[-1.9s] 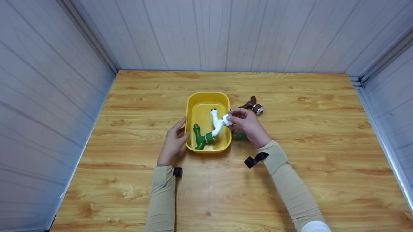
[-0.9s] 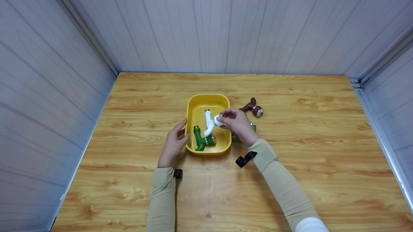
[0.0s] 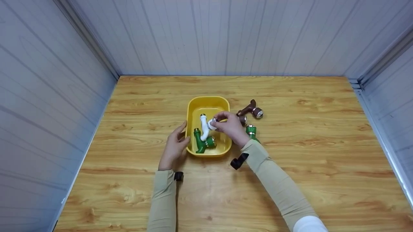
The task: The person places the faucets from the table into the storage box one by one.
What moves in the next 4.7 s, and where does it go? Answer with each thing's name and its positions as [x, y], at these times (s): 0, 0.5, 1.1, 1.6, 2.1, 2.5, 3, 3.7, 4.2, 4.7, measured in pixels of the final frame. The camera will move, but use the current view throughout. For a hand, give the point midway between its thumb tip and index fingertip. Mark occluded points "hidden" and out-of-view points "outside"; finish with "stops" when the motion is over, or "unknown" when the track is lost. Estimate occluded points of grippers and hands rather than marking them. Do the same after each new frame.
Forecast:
right hand: [210, 119] [209, 119] [209, 120] [209, 115] [213, 111] [214, 110] [217, 109] [226, 109] [234, 110] [248, 110]

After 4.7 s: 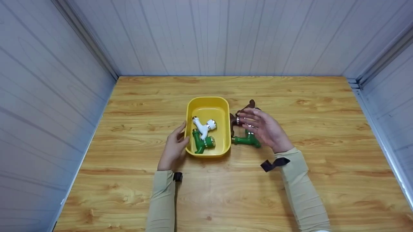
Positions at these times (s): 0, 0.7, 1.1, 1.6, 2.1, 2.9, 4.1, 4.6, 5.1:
right hand: [247, 110] [261, 109] [269, 109] [276, 111] [274, 115] [264, 120] [251, 125] [248, 128] [248, 128]

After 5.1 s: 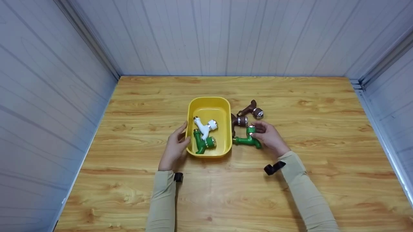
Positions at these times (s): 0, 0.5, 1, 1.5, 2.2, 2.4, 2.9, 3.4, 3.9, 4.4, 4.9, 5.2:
green plastic faucet: [250, 140] [249, 141] [250, 142] [250, 144] [250, 145] [250, 146] [250, 148] [253, 148] [255, 147] [257, 146] stops
right hand: [250, 129] [250, 129] [251, 129] [251, 132] [252, 135] [252, 136] [253, 136] [257, 136] [261, 136] [263, 135] stops

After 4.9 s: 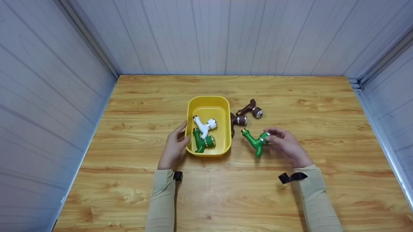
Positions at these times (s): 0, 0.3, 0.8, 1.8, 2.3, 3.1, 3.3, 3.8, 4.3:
green plastic faucet: [256, 143] [256, 142] [253, 140] [245, 137] [237, 135] [227, 135] [225, 135] [221, 134] [218, 133]
right hand: [263, 133] [262, 133] [261, 131] [252, 129] [246, 127] [235, 127] [232, 126] [229, 126] [225, 126]

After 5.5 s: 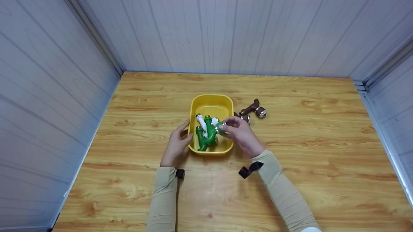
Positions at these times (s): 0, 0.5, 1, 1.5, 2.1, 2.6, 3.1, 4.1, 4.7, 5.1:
green plastic faucet: [212, 131] [208, 131] [205, 132] [203, 132] [201, 134] stops
right hand: [219, 123] [215, 124] [212, 124] [210, 125] [207, 126] [205, 128] [203, 129] [205, 128] [210, 124] [213, 125]

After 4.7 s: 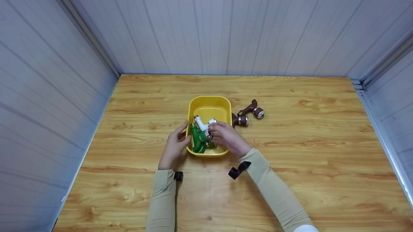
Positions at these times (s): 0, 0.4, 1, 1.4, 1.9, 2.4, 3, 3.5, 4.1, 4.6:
right hand: [208, 126] [210, 127] [217, 124] [222, 123] [232, 121] [243, 120] [258, 120] [267, 121] [273, 122] [275, 121]

